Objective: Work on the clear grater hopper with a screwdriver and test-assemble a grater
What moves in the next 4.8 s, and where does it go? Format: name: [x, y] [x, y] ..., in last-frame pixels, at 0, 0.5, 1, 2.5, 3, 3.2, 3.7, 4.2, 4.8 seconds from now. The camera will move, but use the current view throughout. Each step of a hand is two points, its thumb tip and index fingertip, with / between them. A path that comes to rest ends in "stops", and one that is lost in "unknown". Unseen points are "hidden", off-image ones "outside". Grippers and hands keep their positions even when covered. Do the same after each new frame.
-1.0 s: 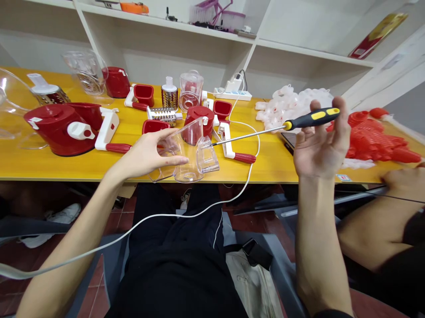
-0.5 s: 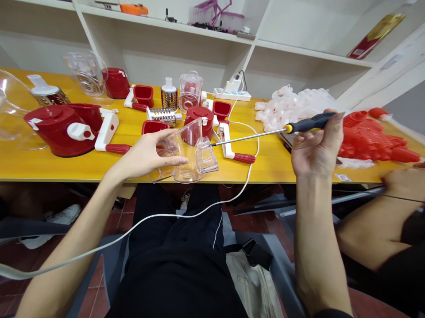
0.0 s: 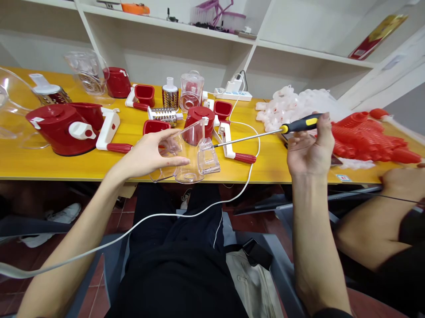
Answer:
clear plastic grater hopper: [191, 153] [190, 153] [191, 154] [192, 154] [193, 155] [192, 155] [193, 155] [193, 155] [211, 144]
black and yellow screwdriver: [279, 130] [277, 131] [277, 132] [279, 132] [275, 131] [275, 131] [275, 131] [281, 135] [308, 127]
left hand: [189, 162]/[184, 130] [190, 162]/[184, 130] [188, 162]/[184, 130] [191, 163]/[185, 131] [192, 164]/[184, 131] [192, 164]/[184, 131] [192, 164]/[184, 131] [192, 164]/[185, 131] [209, 163]/[198, 123]
right hand: [336, 112]/[311, 113] [327, 114]/[311, 113] [325, 114]/[310, 115] [326, 119]/[303, 115] [317, 120]/[302, 117] [324, 114]/[306, 113] [319, 118]/[301, 118] [319, 116]/[305, 117] [377, 107]/[345, 109]

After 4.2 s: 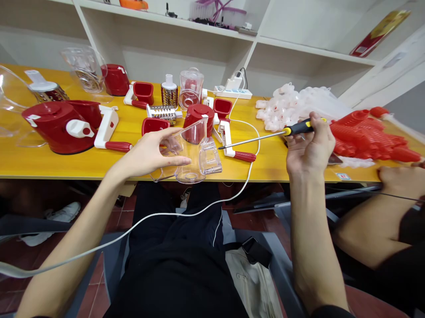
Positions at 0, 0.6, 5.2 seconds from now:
clear plastic grater hopper: [193, 154] [210, 142] [188, 139]
black and yellow screwdriver: [282, 133] [309, 124] hidden
left hand: [192, 162]/[184, 129] [209, 161]/[198, 121] [189, 147]/[178, 113]
right hand: [320, 114]/[306, 114] [379, 104]/[347, 106] unknown

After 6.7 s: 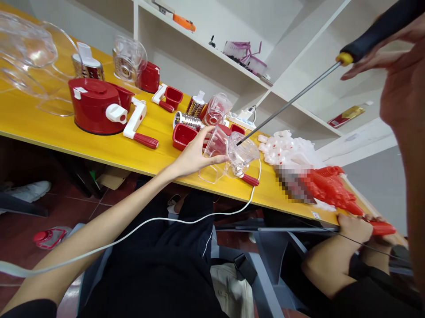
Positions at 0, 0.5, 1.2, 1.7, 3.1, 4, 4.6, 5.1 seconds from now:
clear plastic grater hopper: [226, 152] [223, 148] [214, 163] [215, 164] stops
left hand: [230, 163]/[219, 129] [229, 161]/[221, 128] [222, 171]/[214, 138] [222, 172]/[217, 142] [223, 172]/[219, 143] stops

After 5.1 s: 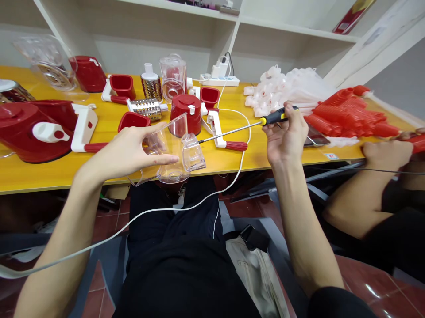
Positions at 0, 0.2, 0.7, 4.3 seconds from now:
clear plastic grater hopper: [175, 150] [176, 150] [181, 126] [188, 121]
black and yellow screwdriver: [256, 124] [258, 124] [272, 113] outside
left hand: [178, 158]/[173, 124] [178, 158]/[172, 123] [190, 149]/[168, 106] [201, 115]/[192, 98]
right hand: [291, 104]/[282, 103] [292, 104]/[283, 104] [314, 103]/[293, 110] unknown

